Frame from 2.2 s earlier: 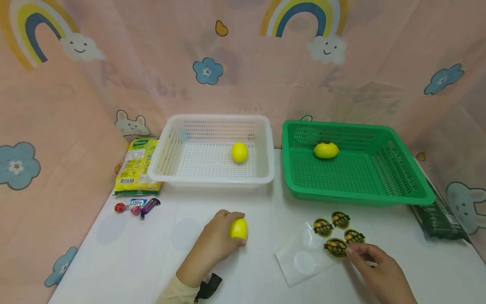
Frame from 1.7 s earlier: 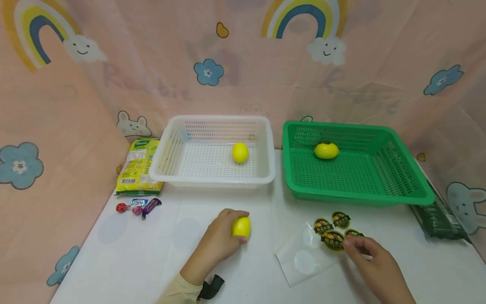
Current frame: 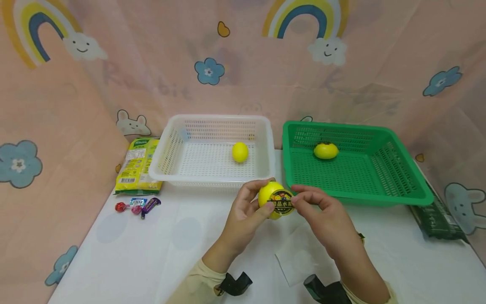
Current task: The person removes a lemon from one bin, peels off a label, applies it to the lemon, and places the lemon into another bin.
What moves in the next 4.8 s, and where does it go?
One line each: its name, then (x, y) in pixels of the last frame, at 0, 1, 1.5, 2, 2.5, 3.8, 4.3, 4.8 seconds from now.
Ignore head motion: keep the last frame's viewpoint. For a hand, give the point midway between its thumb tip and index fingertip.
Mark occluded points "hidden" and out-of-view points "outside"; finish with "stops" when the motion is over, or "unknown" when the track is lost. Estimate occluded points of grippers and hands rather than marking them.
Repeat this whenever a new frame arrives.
yellow lemon: (272, 199) (274, 204) (278, 211) (276, 211) (279, 210) (281, 213) (275, 210) (269, 208)
round black and gold sticker: (282, 202) (276, 204) (282, 210) (280, 209) (282, 210) (283, 216) (277, 206) (268, 203)
left hand: (277, 192) (272, 190) (275, 195) (272, 195) (275, 197) (276, 202) (274, 196) (270, 196)
right hand: (296, 201) (287, 201) (278, 202) (278, 201) (278, 206) (280, 204) (295, 196) (339, 186)

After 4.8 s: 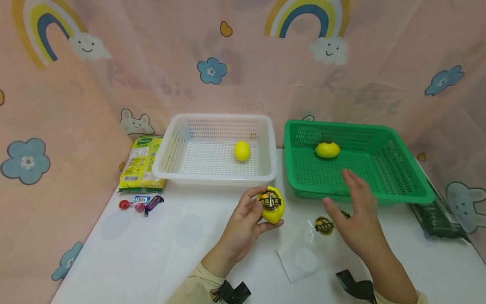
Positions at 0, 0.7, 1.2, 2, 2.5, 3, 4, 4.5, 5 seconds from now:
yellow lemon: (271, 205) (270, 205) (274, 205) (317, 157) (362, 188) stops
round black and gold sticker: (270, 201) (268, 200) (272, 199) (322, 152) (342, 168) (369, 189) stops
left hand: (272, 193) (270, 194) (275, 193) (326, 147) (339, 153) (341, 159) (260, 160) (251, 130) (254, 139)
right hand: (340, 184) (388, 191) (380, 193) (378, 191) (376, 192) (377, 192) (299, 156) (253, 177) (254, 179)

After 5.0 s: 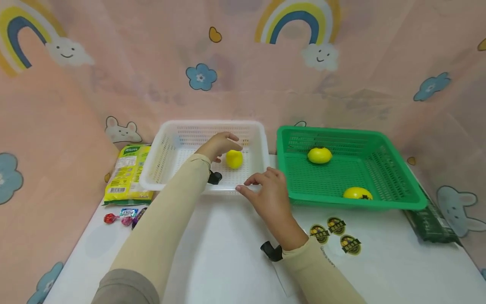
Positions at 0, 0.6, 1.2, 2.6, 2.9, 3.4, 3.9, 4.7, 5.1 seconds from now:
yellow lemon: (235, 159) (235, 159) (234, 158) (234, 207) (231, 234) (228, 235) (234, 231) stops
clear sticker backing sheet: (330, 247) (330, 247) (330, 247) (330, 247) (330, 247) (330, 247) (330, 247) (316, 259) (316, 259)
left hand: (248, 145) (247, 155) (247, 154) (245, 203) (244, 229) (241, 230) (239, 228) (316, 237) (314, 238)
right hand: (249, 188) (249, 188) (249, 188) (251, 186) (249, 187) (249, 187) (326, 199) (330, 230) (328, 232)

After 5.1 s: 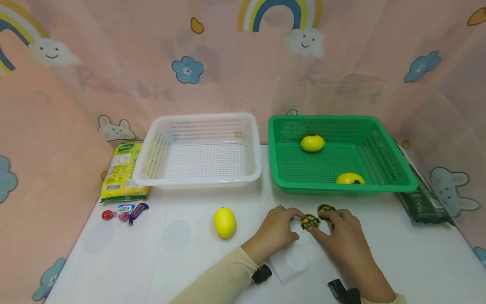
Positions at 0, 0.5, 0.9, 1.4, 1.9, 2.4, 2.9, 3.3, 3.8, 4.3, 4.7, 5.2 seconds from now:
yellow lemon: (225, 223) (225, 223) (225, 223) (225, 223) (225, 223) (225, 223) (225, 223) (225, 223) (224, 222) (227, 204) (251, 192) (253, 193)
round black and gold sticker: (310, 222) (306, 225) (304, 216) (308, 215) (309, 217) (311, 218) (328, 216) (328, 217) (320, 220) (306, 209) (270, 190) (263, 194)
clear sticker backing sheet: (305, 246) (305, 249) (302, 239) (302, 241) (302, 239) (301, 241) (289, 254) stops
left hand: (306, 226) (301, 227) (299, 217) (306, 216) (305, 215) (308, 216) (303, 209) (258, 202) (238, 216) (241, 202) (259, 188) (261, 186)
right hand: (320, 220) (315, 222) (317, 216) (317, 212) (324, 213) (328, 215) (344, 215) (346, 217) (337, 218) (324, 206) (290, 187) (282, 191)

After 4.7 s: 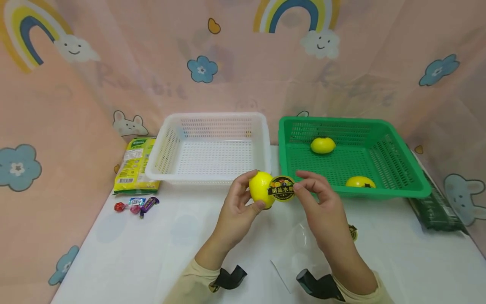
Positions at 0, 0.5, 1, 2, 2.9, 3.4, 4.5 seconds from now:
yellow lemon: (262, 190) (265, 191) (267, 194) (271, 199) (271, 203) (268, 200) (272, 204)
round black and gold sticker: (282, 188) (275, 192) (270, 195) (274, 201) (272, 199) (271, 198) (276, 201)
right hand: (301, 187) (292, 190) (287, 195) (272, 199) (281, 188) (282, 186) (279, 191)

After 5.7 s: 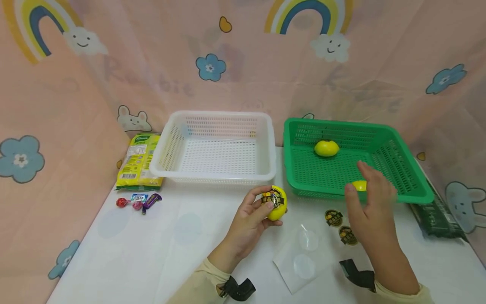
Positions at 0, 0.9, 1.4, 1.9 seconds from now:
yellow lemon: (275, 203) (293, 175) (321, 161) (328, 182)
round black and gold sticker: (272, 199) (291, 170) (324, 155) hidden
left hand: (279, 195) (299, 167) (339, 156) (343, 157)
right hand: (359, 174) (376, 195) stops

